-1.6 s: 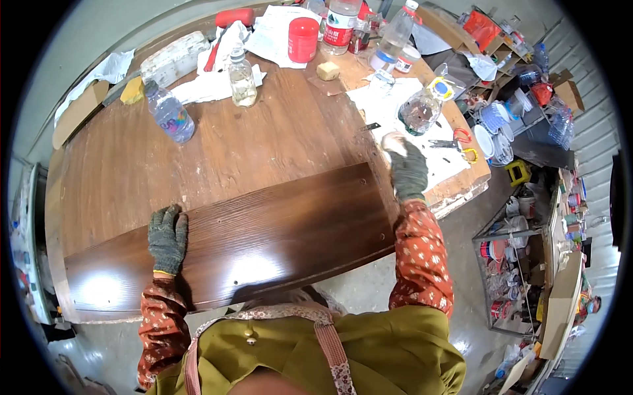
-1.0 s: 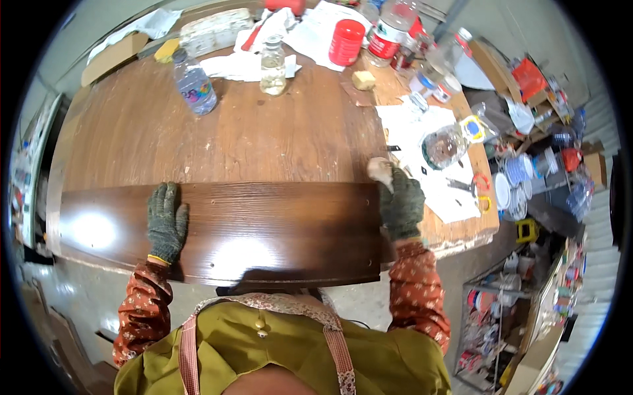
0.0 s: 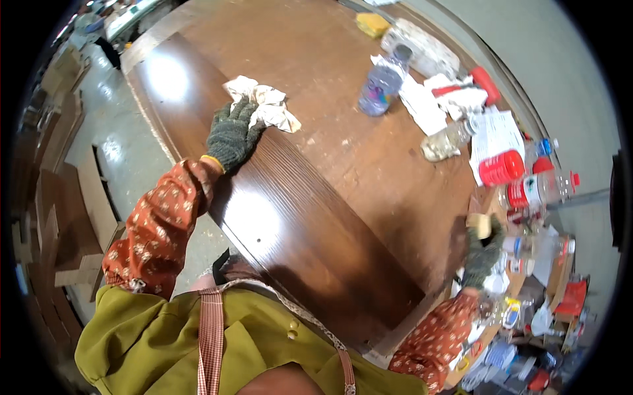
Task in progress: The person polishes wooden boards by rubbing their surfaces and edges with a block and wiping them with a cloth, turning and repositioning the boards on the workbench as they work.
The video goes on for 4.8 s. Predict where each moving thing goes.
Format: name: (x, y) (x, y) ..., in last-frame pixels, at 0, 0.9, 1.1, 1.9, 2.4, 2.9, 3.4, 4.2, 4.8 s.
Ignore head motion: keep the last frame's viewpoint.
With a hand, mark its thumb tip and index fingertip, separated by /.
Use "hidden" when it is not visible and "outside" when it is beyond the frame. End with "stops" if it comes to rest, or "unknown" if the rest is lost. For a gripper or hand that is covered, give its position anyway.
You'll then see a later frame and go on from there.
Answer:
white wiping cloth: (263, 103) (165, 81) (166, 83) (171, 86) (168, 81) (168, 78) (143, 113) (139, 142) (140, 138)
tan sanding block: (481, 226) (293, 136) (228, 68) (181, 26) (125, 67) (139, 51) (127, 69) (135, 58) (137, 61)
left hand: (265, 129)/(260, 106) (164, 98)/(157, 85) (167, 101)/(159, 85) (169, 104)/(165, 88) (170, 86)/(167, 76) (166, 90)/(168, 81) (142, 127)/(138, 114) (139, 154)/(133, 147) (139, 150)/(134, 143)
right hand: (469, 229)/(487, 220) (307, 153)/(315, 133) (245, 85)/(250, 71) (192, 29)/(197, 27) (140, 68)/(138, 64) (153, 52)/(153, 47) (151, 75)/(142, 69) (156, 57)/(147, 58) (158, 60)/(151, 62)

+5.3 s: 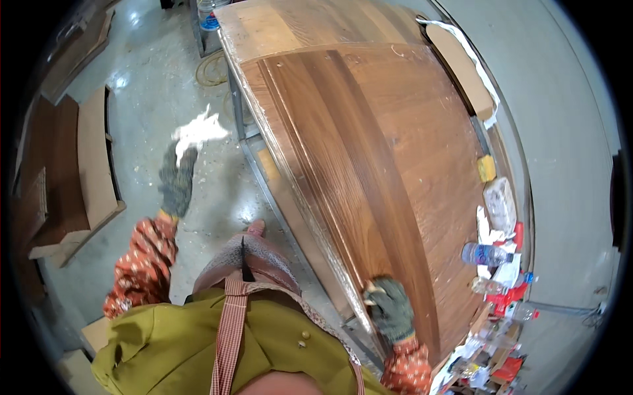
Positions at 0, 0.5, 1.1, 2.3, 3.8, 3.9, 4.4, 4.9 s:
white wiping cloth: (198, 131) (292, 58) (277, 41) (324, 133) (395, 212) (411, 232) (400, 358) (354, 359)
tan sanding block: (370, 293) (375, 316) (259, 87) (319, 244) (393, 370) (397, 381) (413, 389) (412, 385)
left hand: (191, 159)/(183, 144) (283, 64)/(275, 50) (265, 42)/(272, 40) (298, 134)/(321, 122) (409, 227)/(410, 199) (410, 250)/(416, 223) (386, 364)/(399, 356) (349, 368)/(353, 353)
right hand: (374, 302)/(370, 294) (370, 309)/(391, 314) (259, 100)/(263, 79) (308, 241)/(322, 237) (386, 374)/(398, 372) (393, 381)/(403, 380) (407, 390)/(422, 385) (406, 391)/(422, 379)

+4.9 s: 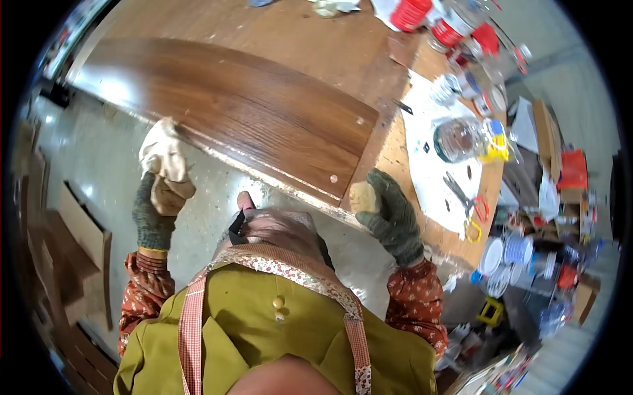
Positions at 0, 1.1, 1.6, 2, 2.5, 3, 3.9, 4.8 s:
long dark wooden board: (232, 109) (232, 109) (232, 109) (232, 109) (232, 109) (232, 109) (232, 109) (190, 130)
white wiping cloth: (165, 163) (133, 214) (108, 193) (113, 197) (95, 177) (89, 78) (95, 45) (98, 54)
tan sanding block: (363, 197) (186, 128) (109, 95) (118, 101) (76, 85) (115, 23) (178, 51) (178, 54)
left hand: (150, 171)/(169, 160) (123, 219)/(128, 208) (101, 204)/(107, 195) (106, 207)/(112, 197) (91, 186)/(96, 180) (86, 96)/(84, 83) (96, 46)/(97, 44) (95, 65)/(96, 56)
right hand: (359, 214)/(374, 174) (199, 126)/(178, 119) (115, 88)/(105, 91) (128, 95)/(113, 100) (79, 82)/(73, 83) (109, 29)/(121, 17) (168, 53)/(195, 41) (170, 57)/(192, 43)

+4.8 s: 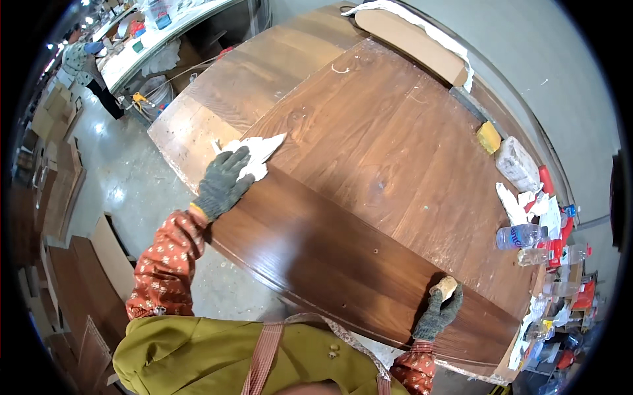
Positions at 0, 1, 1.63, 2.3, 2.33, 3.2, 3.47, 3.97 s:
long dark wooden board: (346, 269) (353, 266) (360, 270) (377, 218) (366, 214) (382, 224) (386, 215) (413, 266)
white wiping cloth: (255, 153) (191, 188) (177, 214) (227, 149) (223, 153) (241, 156) (189, 142) (355, 248)
tan sanding block: (444, 287) (434, 273) (426, 275) (430, 255) (403, 238) (514, 276) (502, 282) (482, 281)
left hand: (252, 176)/(250, 155) (179, 190)/(184, 185) (175, 201)/(175, 203) (231, 154)/(230, 137) (233, 155)/(231, 136) (246, 160)/(245, 141) (198, 139)/(188, 130) (392, 266)/(390, 252)
right hand: (439, 289)/(458, 282) (428, 275)/(446, 270) (422, 285)/(445, 273) (426, 270)/(470, 258) (401, 257)/(440, 234) (503, 276)/(532, 269) (489, 281)/(524, 274) (466, 291)/(505, 281)

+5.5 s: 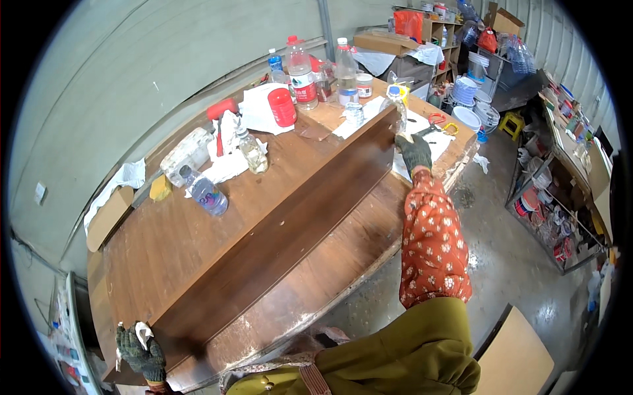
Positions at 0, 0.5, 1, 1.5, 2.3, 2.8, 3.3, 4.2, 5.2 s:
long dark wooden board: (277, 237) (263, 235) (270, 264) (295, 246) (306, 263) (214, 324) stops
white wiping cloth: (141, 334) (141, 281) (155, 277) (211, 265) (214, 276) (210, 306) (211, 314) (218, 333) (204, 338)
tan sanding block: (404, 137) (422, 191) (399, 192) (412, 139) (274, 151) (274, 151) (274, 151) (274, 151) hidden
thin black blade: hidden (400, 150) (400, 150) (400, 150) (400, 150) (396, 147) (396, 147) (346, 169) hidden
left hand: (144, 336)/(129, 327) (146, 289)/(140, 280) (153, 278)/(150, 273) (215, 264)/(210, 252) (223, 276)/(213, 268) (225, 306)/(212, 298) (226, 314)/(213, 306) (235, 334)/(218, 324) (227, 352)/(209, 344)
right hand: (395, 136)/(405, 139) (415, 191)/(426, 186) (393, 192)/(403, 185) (406, 141)/(420, 129) (389, 140)/(393, 131) (405, 155)/(407, 150) (404, 151)/(402, 148) (357, 170)/(359, 170) (226, 298)/(225, 291)

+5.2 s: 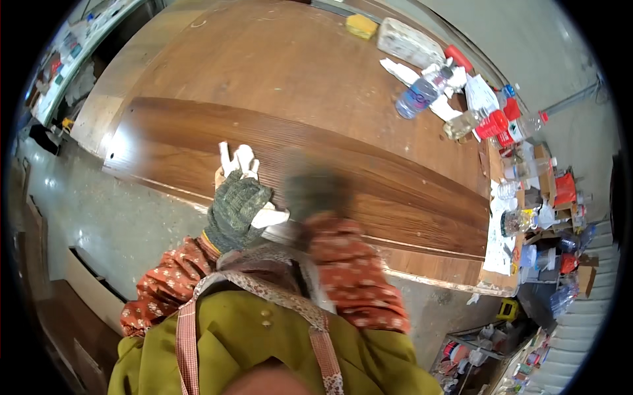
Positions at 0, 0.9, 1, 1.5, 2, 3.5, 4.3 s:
white wiping cloth: (247, 178) (117, 241) (116, 238) (104, 181) (114, 187) (111, 191) (81, 162)
thin black blade: hidden hidden hidden (289, 115) hidden (156, 103) hidden
left hand: (253, 213)/(249, 190) (118, 243)/(116, 236) (117, 240)/(114, 233) (109, 183)/(105, 176) (114, 190)/(115, 180) (110, 198)/(113, 187) (80, 160)/(85, 151)
right hand: (297, 161)/(301, 155) (281, 133)/(280, 130) (291, 132)/(291, 131) (294, 132)/(296, 127) (190, 124)/(192, 120) (166, 120)/(170, 111) (216, 190)/(219, 183)

